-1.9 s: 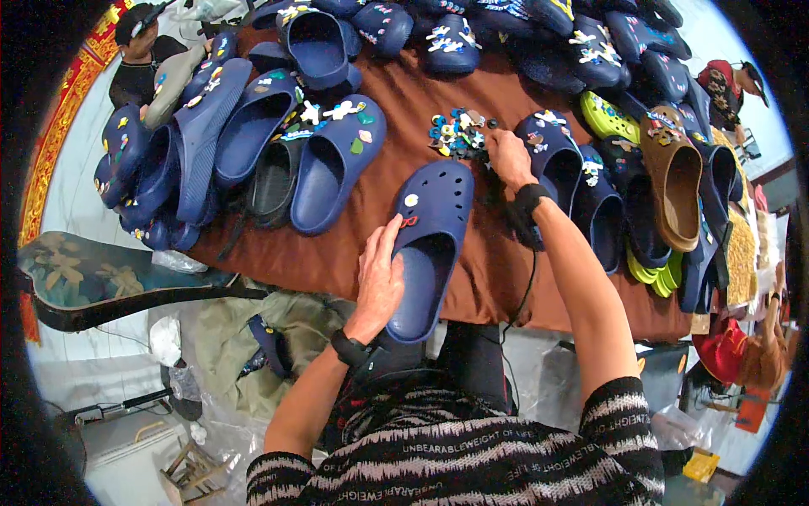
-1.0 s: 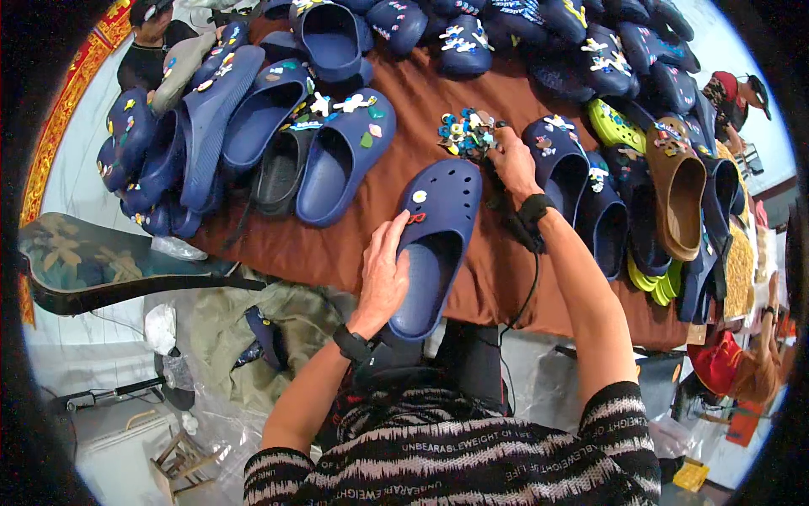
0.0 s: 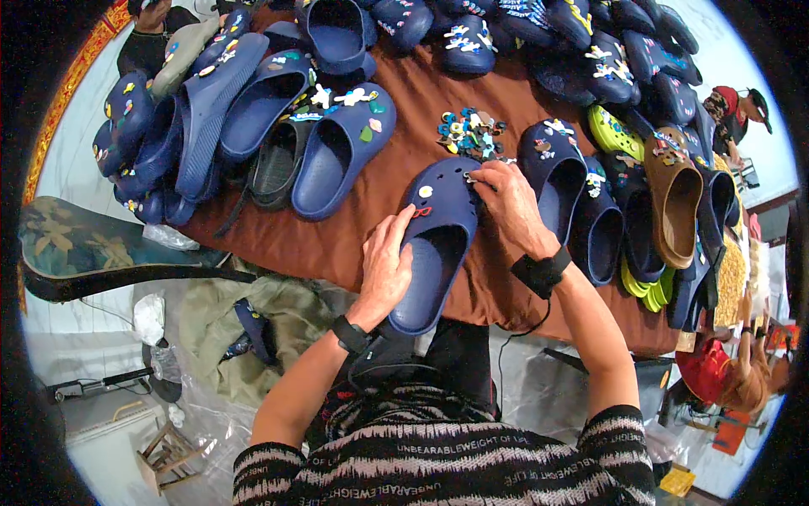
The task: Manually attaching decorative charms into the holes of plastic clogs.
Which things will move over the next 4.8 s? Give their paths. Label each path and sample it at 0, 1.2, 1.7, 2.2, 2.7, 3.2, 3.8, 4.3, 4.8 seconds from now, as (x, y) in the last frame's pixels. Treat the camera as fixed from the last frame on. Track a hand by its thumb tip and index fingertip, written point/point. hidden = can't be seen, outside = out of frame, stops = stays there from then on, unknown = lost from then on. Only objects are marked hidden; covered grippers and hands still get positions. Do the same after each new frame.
white cartoon figure charm: (469, 178) (477, 171) (478, 196) (468, 202) (472, 195) (471, 213) stops
right hand: (478, 186)/(476, 176) (484, 178)/(486, 176) (486, 205)/(487, 202) (486, 220)/(481, 214) (478, 207)/(481, 201) (484, 233)/(482, 226) (481, 233)/(474, 224) (489, 152)/(487, 150) (486, 144)/(482, 130)

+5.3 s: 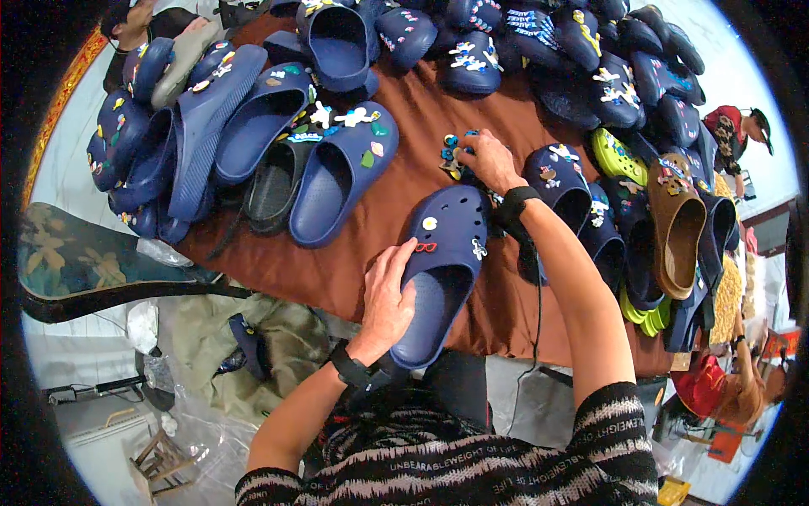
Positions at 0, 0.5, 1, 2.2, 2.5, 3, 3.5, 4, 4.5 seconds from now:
round yellow charm: hidden (477, 186) (479, 208) (477, 206) (479, 204) (483, 201) (488, 198) (485, 200) (482, 203)
right hand: (458, 155)/(461, 146) (480, 184)/(482, 191) (483, 205)/(487, 204) (486, 215)/(487, 207) (486, 216)/(483, 209) (484, 213)/(481, 203) (490, 200)/(485, 201) (489, 207)/(493, 203) (483, 209)/(486, 212)

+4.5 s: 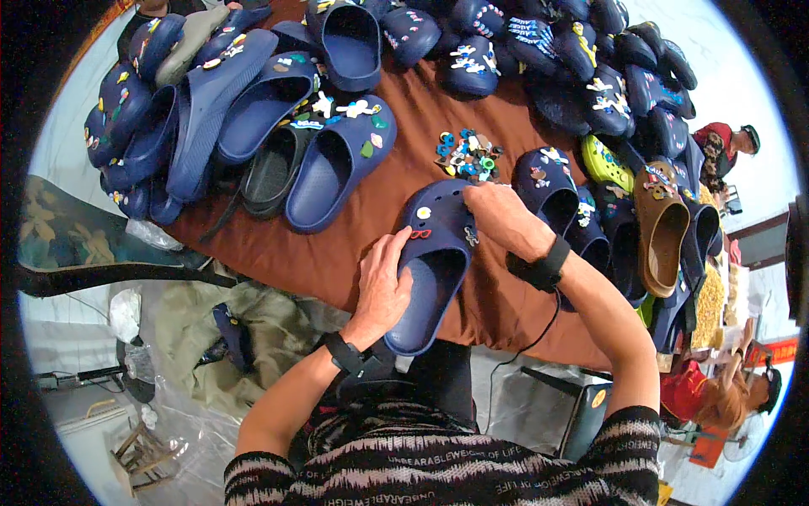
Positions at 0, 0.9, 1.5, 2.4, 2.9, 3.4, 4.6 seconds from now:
right hand: (474, 204)/(476, 207) (463, 201)/(478, 187) (470, 204)/(465, 184) (488, 164)/(490, 166) (487, 163)/(489, 155) (444, 192)/(445, 185) (500, 199)/(500, 195)

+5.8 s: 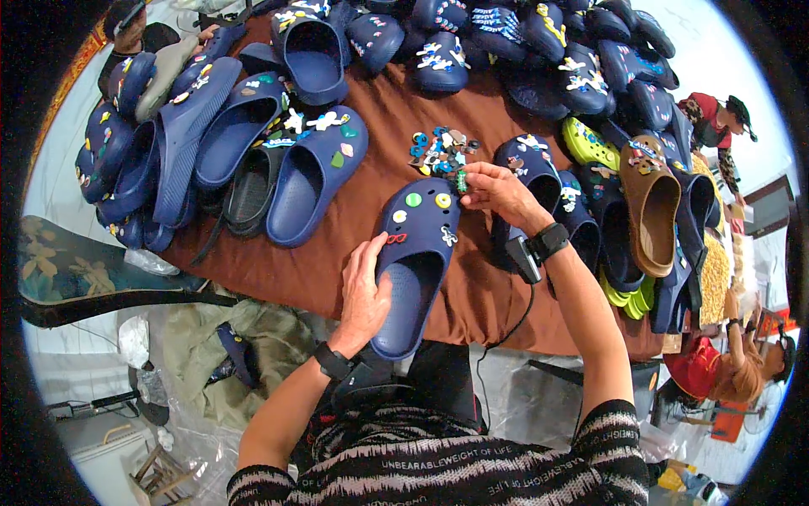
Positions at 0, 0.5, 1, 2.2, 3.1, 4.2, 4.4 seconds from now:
right hand: (469, 174)/(461, 174) (450, 170)/(456, 174) (471, 173)/(470, 158) (466, 168)/(466, 174) (466, 187)/(474, 179) (456, 218)/(456, 211) (455, 221)/(453, 214)

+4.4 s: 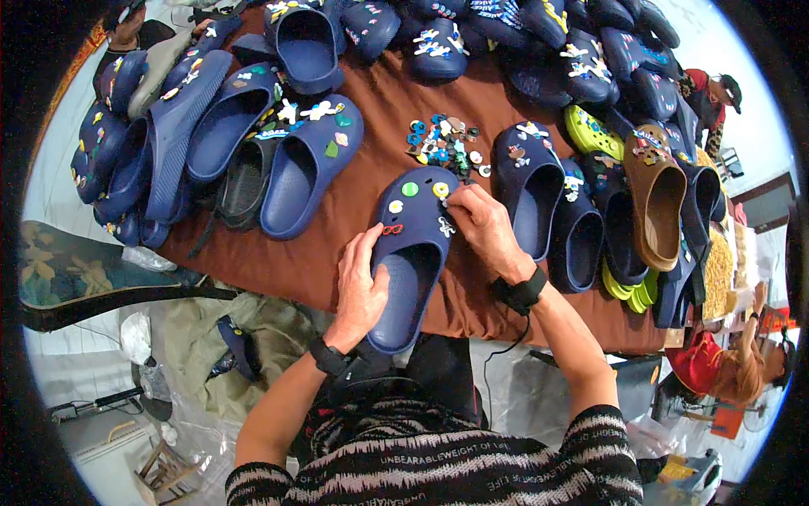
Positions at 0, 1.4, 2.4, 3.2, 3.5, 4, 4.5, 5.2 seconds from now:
round white charm with dark back: (475, 157) (475, 157) (475, 157) (475, 157) (475, 157) (468, 165) (455, 156) (435, 162)
right hand: (453, 211)/(452, 204) (447, 206)/(448, 197) (457, 186)/(456, 179) (483, 171)/(481, 166) (469, 180)/(475, 166) (469, 168)/(473, 164) (458, 153)/(456, 162) (437, 161)/(441, 160)

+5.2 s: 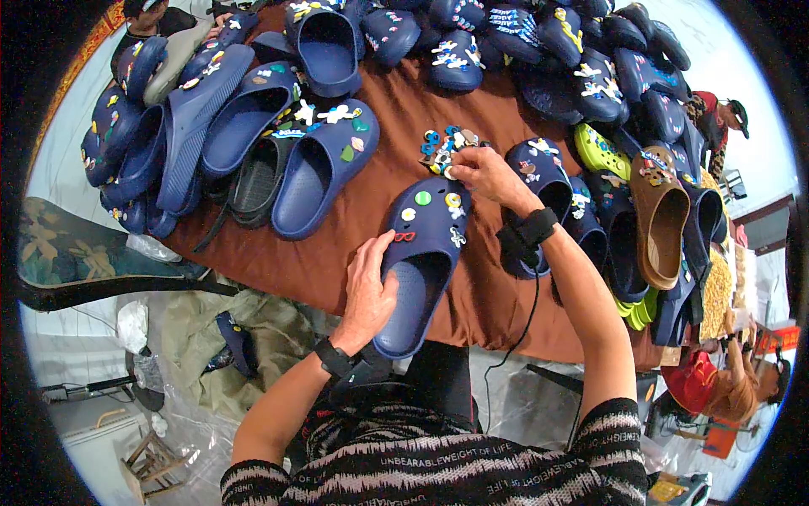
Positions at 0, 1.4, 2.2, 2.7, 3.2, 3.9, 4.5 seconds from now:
round white charm with dark back: (450, 172) (451, 168) (439, 182) (439, 186) (441, 188) (439, 186) (443, 191)
right hand: (449, 172)/(453, 171) (459, 172)/(459, 159) (441, 186)/(440, 183) (445, 188)/(454, 178) (442, 194)/(460, 184) (436, 185)/(461, 182) (441, 181)/(458, 182)

